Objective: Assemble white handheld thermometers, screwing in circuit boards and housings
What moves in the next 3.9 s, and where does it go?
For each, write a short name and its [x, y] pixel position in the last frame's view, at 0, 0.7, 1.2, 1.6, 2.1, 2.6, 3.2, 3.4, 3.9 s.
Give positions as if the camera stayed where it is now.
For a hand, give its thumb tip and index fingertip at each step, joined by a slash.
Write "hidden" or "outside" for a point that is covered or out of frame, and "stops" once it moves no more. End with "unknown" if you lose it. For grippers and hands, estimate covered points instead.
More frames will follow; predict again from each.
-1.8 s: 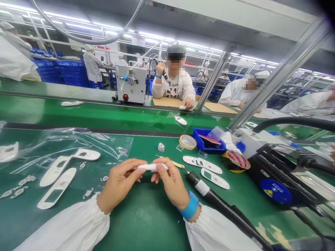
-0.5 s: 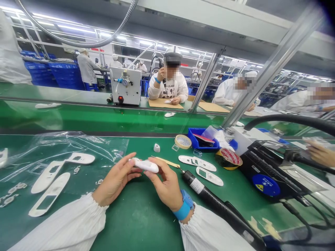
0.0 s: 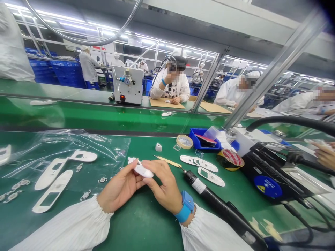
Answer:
white handheld thermometer: [141, 169] [138, 174] [142, 176] [147, 175] [142, 176] [142, 176] [139, 172] stops
black electric screwdriver: [219, 205] [217, 203] [207, 223] [236, 212] [222, 124] [205, 124] [210, 143] [204, 152] [207, 153]
left hand: [139, 161]/[144, 163] [146, 167]/[146, 164] [146, 165]/[152, 165] [150, 164]/[157, 164] [153, 169]/[151, 161] [154, 169]/[153, 165] [152, 166]/[149, 165] [151, 167]/[150, 167] [151, 169]/[147, 165]
right hand: [145, 180]/[141, 166] [217, 211]/[219, 190] [221, 217]/[196, 209] [227, 210]/[221, 197] [227, 113]/[223, 116] [203, 117]/[206, 117] [235, 133]/[210, 131] [234, 143]/[207, 139] [236, 146]/[207, 141]

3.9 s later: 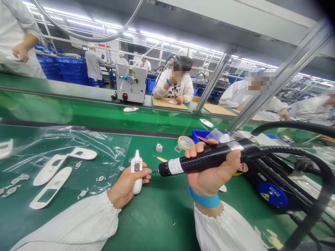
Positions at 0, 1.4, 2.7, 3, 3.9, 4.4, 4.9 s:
white handheld thermometer: [137, 173] [138, 174] [142, 179] [141, 175] [142, 179] [142, 179] [146, 182]
black electric screwdriver: [209, 158] [214, 161] [200, 175] [212, 170] [221, 168] [225, 172] [221, 179]
left hand: [151, 170]/[146, 166] [151, 171]/[147, 166] [146, 162]/[152, 172] [145, 160]/[151, 169] [157, 176]/[154, 172] [156, 175]/[153, 172] [148, 164]/[156, 177]
right hand: [241, 151]/[210, 144] [246, 160]/[212, 147] [215, 196]/[188, 166] [226, 176]/[199, 157] [256, 169]/[219, 156] [257, 176]/[220, 158] [260, 193]/[216, 164]

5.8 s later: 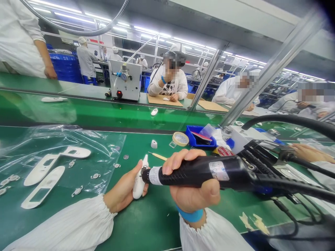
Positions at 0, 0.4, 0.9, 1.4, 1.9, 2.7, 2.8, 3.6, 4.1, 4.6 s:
white handheld thermometer: [140, 178] [136, 175] [129, 169] [113, 155] [117, 157] [126, 162] [127, 162] [131, 165] [130, 169] [131, 168]
black electric screwdriver: hidden [327, 222] [259, 207] [247, 200] [233, 193] stops
small white probe cap: [154, 144] [154, 144] [154, 144] [154, 144] [154, 144] [154, 144] [154, 144] [153, 144] [143, 150] [141, 151]
left hand: [142, 161]/[150, 173] [143, 161]/[148, 168] [133, 155]/[140, 160] [111, 145]/[122, 146] [114, 146]/[124, 147] [130, 154]/[134, 160] [130, 154]/[134, 159] [135, 156]/[139, 166] [132, 156]/[139, 171] [132, 154]/[138, 174]
right hand: [225, 188]/[195, 163] [290, 211]/[292, 187] [251, 211]/[246, 195] [199, 175]/[191, 170] [130, 154]/[128, 155] [132, 160]/[128, 161] [131, 159]/[131, 155] [150, 145]/[150, 137] [146, 148]/[141, 142] [143, 150]/[137, 145]

